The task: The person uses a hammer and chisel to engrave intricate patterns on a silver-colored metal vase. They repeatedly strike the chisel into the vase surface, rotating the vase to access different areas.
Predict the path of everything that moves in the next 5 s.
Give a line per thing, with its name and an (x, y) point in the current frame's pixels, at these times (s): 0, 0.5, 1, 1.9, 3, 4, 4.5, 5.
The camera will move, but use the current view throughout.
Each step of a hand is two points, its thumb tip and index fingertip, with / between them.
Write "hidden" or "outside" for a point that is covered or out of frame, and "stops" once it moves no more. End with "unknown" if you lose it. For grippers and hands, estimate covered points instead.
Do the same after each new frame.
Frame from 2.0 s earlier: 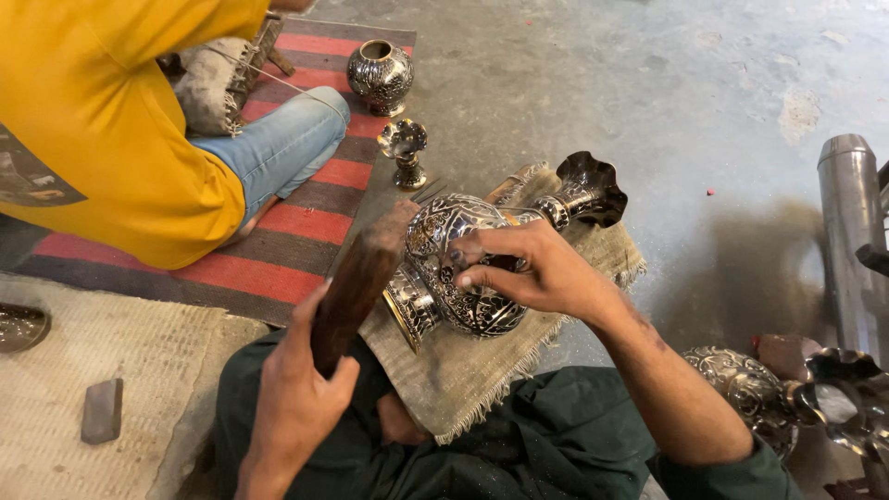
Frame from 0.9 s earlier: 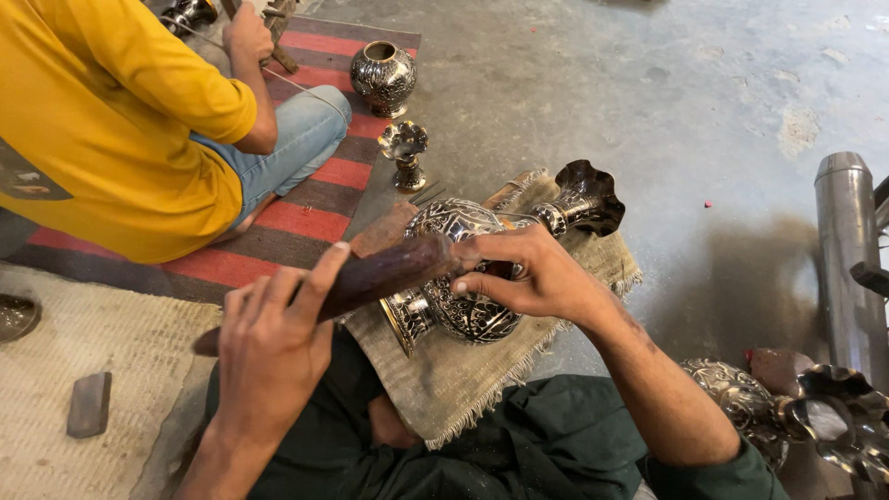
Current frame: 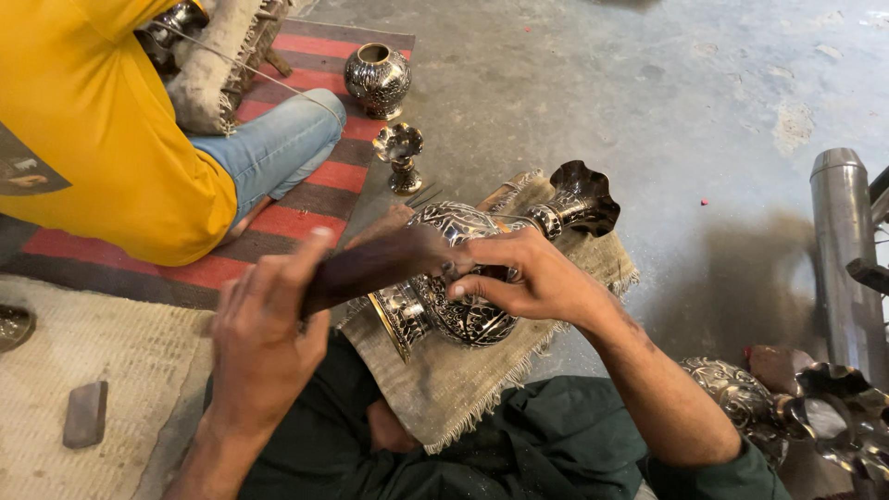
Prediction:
dark wooden mallet stick: (333, 279) (340, 245) (283, 230) (203, 173) (295, 127) (363, 143) (386, 135) (369, 127)
small metal chisel with red band: (457, 275) (469, 255) (391, 224) (296, 161) (398, 130) (449, 153) (480, 144) (468, 141)
left hand: (324, 298)/(320, 228) (344, 279)/(319, 196) (263, 262)/(283, 186) (206, 218)/(184, 146) (283, 148)/(299, 80) (351, 170)/(364, 105) (366, 152)/(389, 96) (351, 161)/(360, 88)
right hand: (455, 294)/(443, 269) (474, 271)/(455, 246) (385, 239)/(380, 215) (293, 175)/(286, 151) (394, 145)/(390, 133) (448, 167)/(441, 157) (477, 156)/(466, 144) (466, 144)/(457, 130)

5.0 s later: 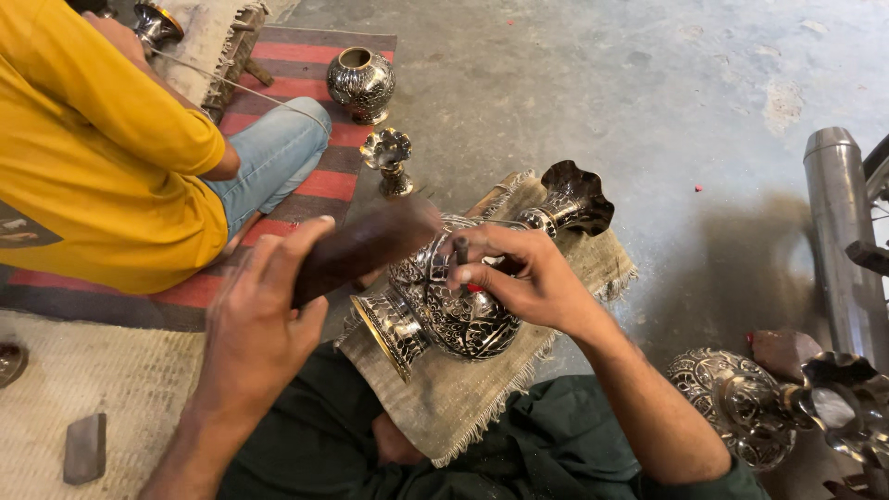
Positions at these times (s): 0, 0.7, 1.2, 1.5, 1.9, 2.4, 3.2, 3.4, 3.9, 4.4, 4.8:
dark wooden mallet stick: (338, 261) (225, 255) (227, 277) (274, 285) (292, 263) (290, 262) (284, 257) (286, 253) (282, 238) (289, 243) (282, 230)
small metal chisel with red band: (465, 264) (325, 255) (327, 262) (344, 266) (370, 238) (370, 247) (369, 245) (371, 244) (369, 239) stops
left hand: (318, 302)/(320, 221) (212, 278)/(229, 217) (220, 298)/(228, 243) (277, 323)/(261, 270) (292, 301)/(277, 246) (280, 282)/(282, 229) (275, 270)/(279, 224) (276, 268)/(279, 222) (279, 258)/(265, 205) (281, 268)/(283, 212) (278, 260)/(271, 200)
right hand: (462, 269)/(449, 248) (319, 268)/(313, 247) (321, 272)/(313, 261) (346, 278)/(335, 258) (372, 249)/(360, 233) (368, 260)/(361, 247) (369, 259)/(359, 246) (371, 257)/(363, 248) (372, 252)/(360, 240) stops

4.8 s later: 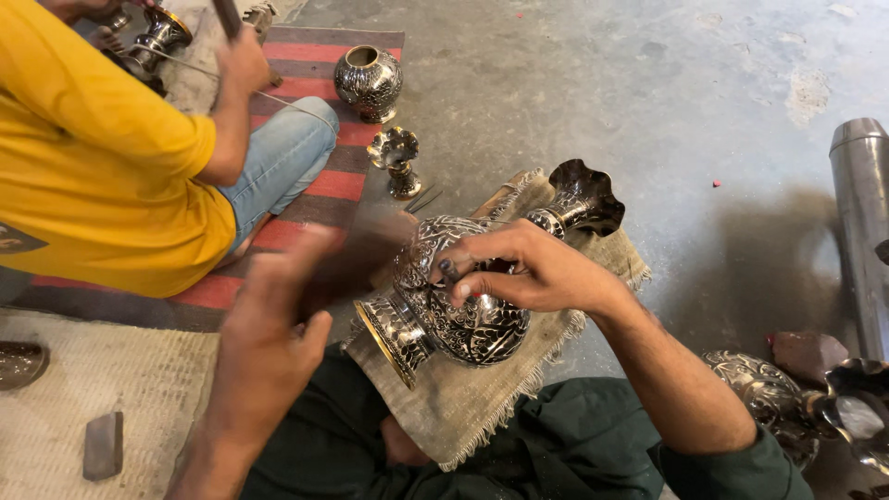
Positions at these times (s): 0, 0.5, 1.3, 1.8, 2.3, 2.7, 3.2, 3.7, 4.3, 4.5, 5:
dark wooden mallet stick: (333, 272) (334, 288) (297, 383) (293, 357) (269, 284) (251, 293) (250, 248) (254, 249) (266, 263) (254, 237) (267, 263)
small metal chisel with red band: (454, 275) (457, 273) (444, 258) (373, 262) (363, 265) (358, 255) (366, 255) stops
left hand: (326, 314)/(319, 231) (314, 322)/(325, 244) (321, 418)/(299, 386) (319, 401)/(302, 367) (271, 342)/(244, 265) (239, 319)/(243, 244) (250, 308)/(225, 232) (254, 303)/(226, 223) (255, 299)/(231, 223) (260, 299)/(234, 226) (259, 299)/(250, 231)
right hand: (460, 293)/(441, 279) (452, 295)/(435, 268) (446, 282)/(431, 250) (367, 278)/(357, 242) (354, 283)/(345, 246) (351, 274)/(337, 244) (357, 273)/(353, 237) (356, 272)/(352, 235) (360, 271)/(353, 233) (362, 272)/(348, 237) (361, 267)/(347, 238)

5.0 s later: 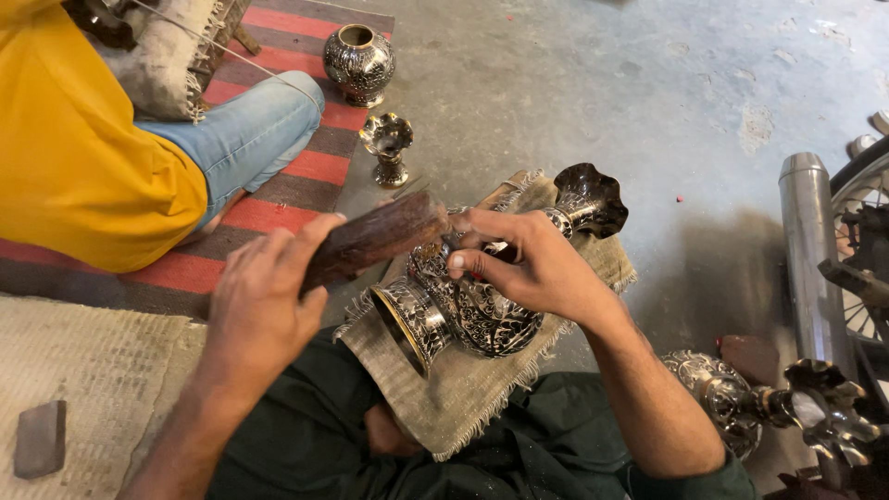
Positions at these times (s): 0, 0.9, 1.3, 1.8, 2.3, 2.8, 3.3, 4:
dark wooden mallet stick: (340, 253) (338, 271) (334, 256) (357, 275) (341, 263) (356, 264) (342, 238) (363, 260)
small metal chisel with red band: (457, 246) (462, 247) (461, 253) (449, 262) (464, 253) stops
left hand: (323, 290)/(333, 218) (339, 327)/(320, 255) (339, 316)/(313, 236) (344, 314)/(339, 243) (344, 322)/(321, 241) (335, 302)/(343, 222) (345, 293)/(322, 214) (346, 301)/(356, 230)
right hand: (454, 263)/(439, 233) (461, 262)/(452, 239) (456, 271)/(441, 238) (450, 278)/(437, 266) (460, 270)/(454, 238) (460, 273)/(451, 245) (462, 272)/(452, 239) (463, 270)/(454, 253)

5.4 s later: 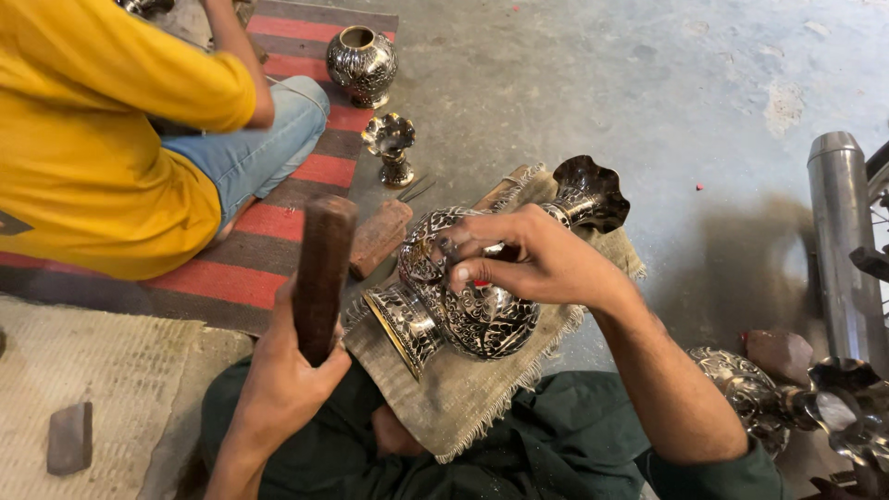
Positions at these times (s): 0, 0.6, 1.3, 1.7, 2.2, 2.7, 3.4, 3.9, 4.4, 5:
dark wooden mallet stick: (321, 285) (353, 290) (341, 261) (351, 264) (348, 252) (352, 262) (354, 255) (322, 249) (335, 267) (373, 285)
small metal chisel with red band: (457, 260) (452, 271) (460, 257) (458, 259) (458, 255) (461, 257) (463, 253) (467, 252) (480, 254) (479, 262)
left hand: (343, 344)/(313, 276) (333, 328)/(334, 254) (340, 315)/(318, 232) (338, 305)/(331, 226) (341, 301)/(332, 220) (331, 304)/(340, 231) (328, 292)/(333, 223) (342, 284)/(312, 209) (357, 316)/(333, 266) (353, 312)/(360, 249)
right hand: (454, 280)/(447, 269) (458, 298)/(444, 283) (463, 276)/(448, 242) (461, 280)/(449, 253) (460, 277)/(447, 250) (462, 276)/(453, 263) (465, 273)/(456, 263) (470, 275)/(450, 256) (484, 271)/(465, 253) (487, 283)/(472, 275)

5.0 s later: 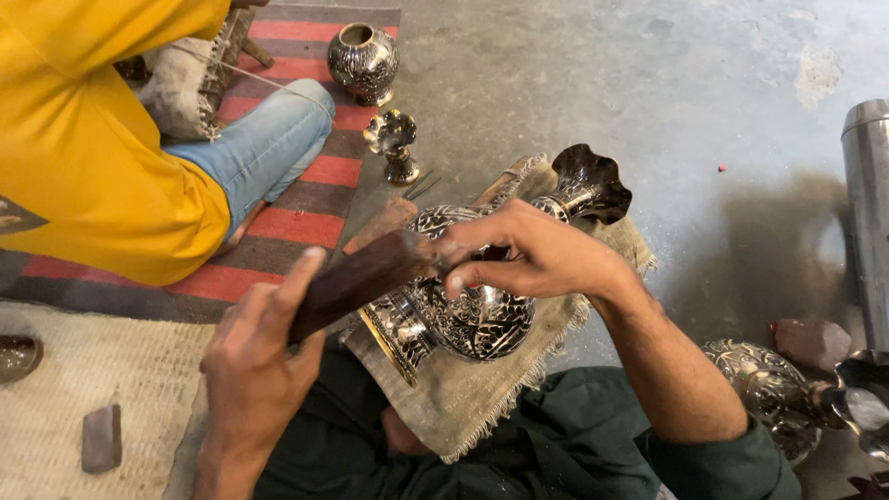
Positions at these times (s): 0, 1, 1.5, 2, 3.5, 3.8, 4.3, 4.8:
dark wooden mallet stick: (333, 294) (338, 272) (332, 262) (331, 270) (338, 272) (299, 288) (339, 257) (356, 208)
small metal chisel with red band: (444, 267) (445, 262) (445, 261) (448, 263) (448, 263) (526, 225) (511, 268) (509, 274)
left hand: (318, 323)/(312, 257) (321, 318)/(308, 238) (324, 314)/(306, 234) (312, 306)/(313, 236) (313, 317)/(315, 241) (312, 332)/(281, 266) (330, 310)/(316, 226) (351, 243)/(413, 153)
right hand: (452, 290)/(438, 281) (452, 282)/(439, 273) (454, 280)/(437, 261) (449, 283)/(442, 276) (455, 281)/(450, 282) (517, 223)/(509, 211) (508, 270)/(511, 242) (501, 276)/(505, 254)

